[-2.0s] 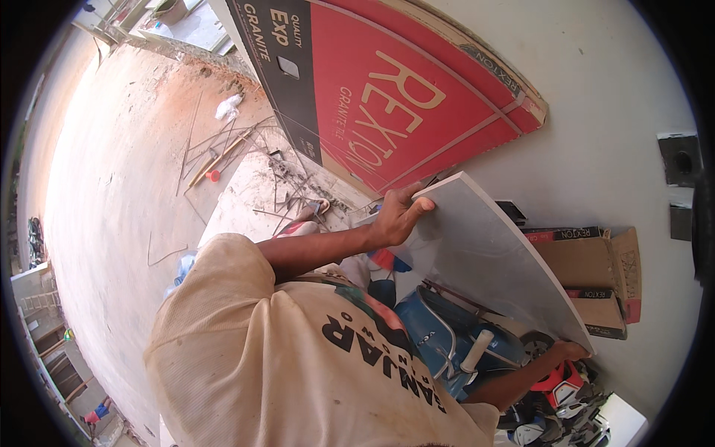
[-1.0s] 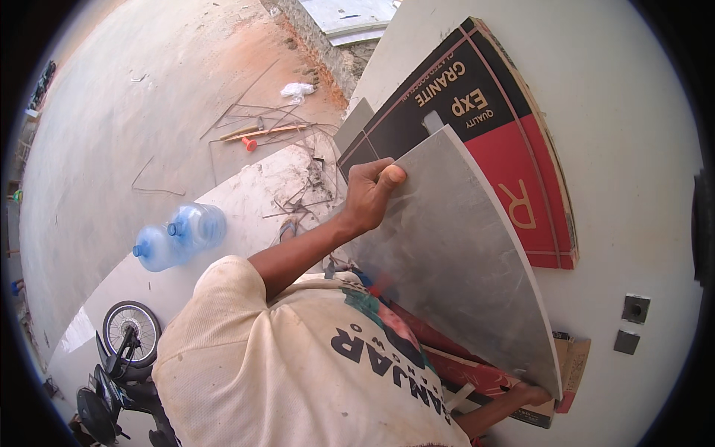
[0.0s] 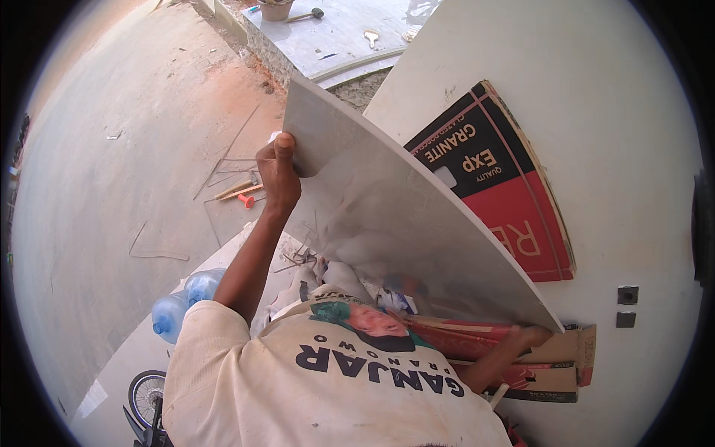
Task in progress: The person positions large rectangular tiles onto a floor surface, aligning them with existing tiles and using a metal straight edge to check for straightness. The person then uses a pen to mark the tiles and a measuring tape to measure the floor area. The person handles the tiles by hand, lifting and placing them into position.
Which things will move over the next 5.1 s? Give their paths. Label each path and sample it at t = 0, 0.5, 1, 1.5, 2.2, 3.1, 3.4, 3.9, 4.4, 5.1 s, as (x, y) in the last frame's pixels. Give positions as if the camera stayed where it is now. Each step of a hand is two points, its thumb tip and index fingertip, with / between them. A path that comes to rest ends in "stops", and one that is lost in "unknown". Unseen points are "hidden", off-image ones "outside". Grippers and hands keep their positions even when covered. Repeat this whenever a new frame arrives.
large gray tile: (393, 223) (410, 209) (412, 205) (425, 215) (430, 199) (437, 190) (438, 189) stops
left hand: (282, 136)/(298, 155) (333, 110)/(344, 122) (358, 105)/(367, 112) (361, 96)/(369, 101) (386, 85)/(384, 92) (398, 83)/(396, 94) (403, 87)/(399, 98) (323, 148)/(316, 159) (218, 252)/(218, 249) (250, 211)/(247, 215)

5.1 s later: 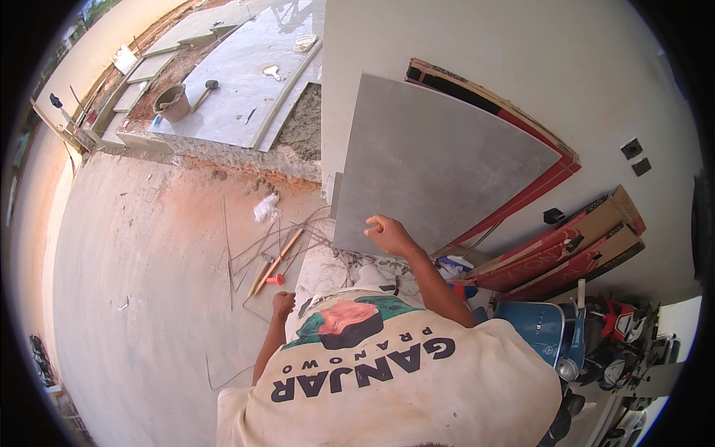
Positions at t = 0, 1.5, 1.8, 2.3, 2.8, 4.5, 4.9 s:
left hand: (294, 293)/(293, 298) (283, 317)/(283, 322) (282, 319)/(281, 323) (268, 319)/(266, 323) (234, 278)/(236, 282) (176, 225)/(176, 227) (179, 221)/(179, 223)
right hand: (371, 229)/(372, 220) (349, 226)/(351, 218) (346, 227)/(347, 219) (298, 210)/(300, 204) (263, 183)/(265, 179) (232, 166)/(238, 168) (225, 154)/(230, 155)

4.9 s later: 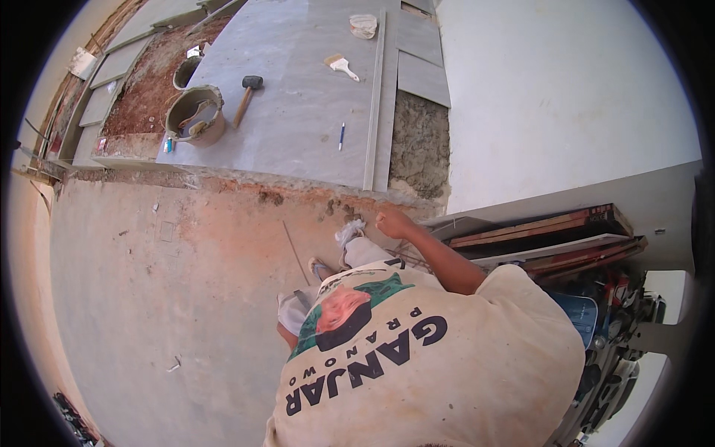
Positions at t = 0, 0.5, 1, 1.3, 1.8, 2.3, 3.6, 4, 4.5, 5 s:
tape measure: hidden hidden hidden hidden (251, 339) (308, 243) (304, 194) (335, 178) (352, 158) (389, 138)
left hand: (306, 311)/(305, 312) (326, 283)/(324, 283) (317, 296)/(316, 294) (301, 333)/(302, 329) (260, 345)/(253, 336) (314, 236)/(310, 231) (311, 195)/(303, 189) (342, 188)/(337, 174) (363, 161)/(356, 153) (400, 137)/(401, 139)
right hand: (379, 226)/(381, 224) (401, 232)/(404, 231) (402, 232)/(406, 233) (400, 238)/(403, 237) (406, 241)/(408, 241) (367, 220)/(365, 215) (319, 180)/(318, 186) (347, 172)/(344, 183) (364, 155)/(361, 172) (404, 138)/(404, 148)

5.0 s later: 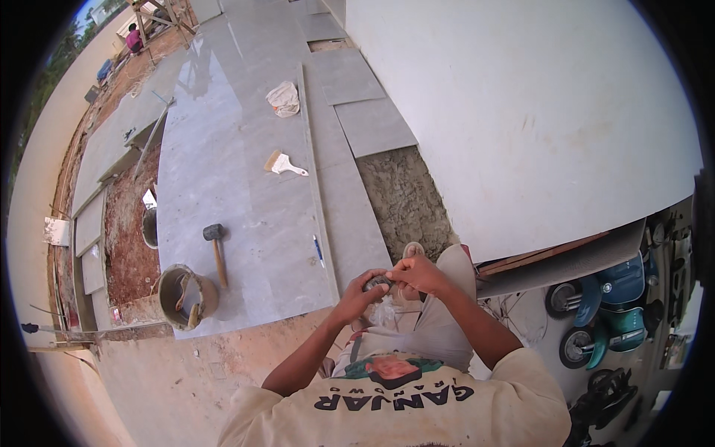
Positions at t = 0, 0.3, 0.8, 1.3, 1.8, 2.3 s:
tape measure: (375, 284) (381, 253) (346, 250) (351, 235) (358, 234) (343, 201)
left hand: (386, 286)/(388, 277) (391, 263)/(387, 243) (350, 256)/(342, 256) (353, 238)/(347, 241) (362, 234)/(356, 236) (349, 198)/(343, 201)
right hand: (390, 273)/(395, 278) (412, 224)/(414, 230) (438, 209)/(439, 211) (433, 214)/(434, 218) (433, 220)/(431, 223) (426, 219)/(423, 222)

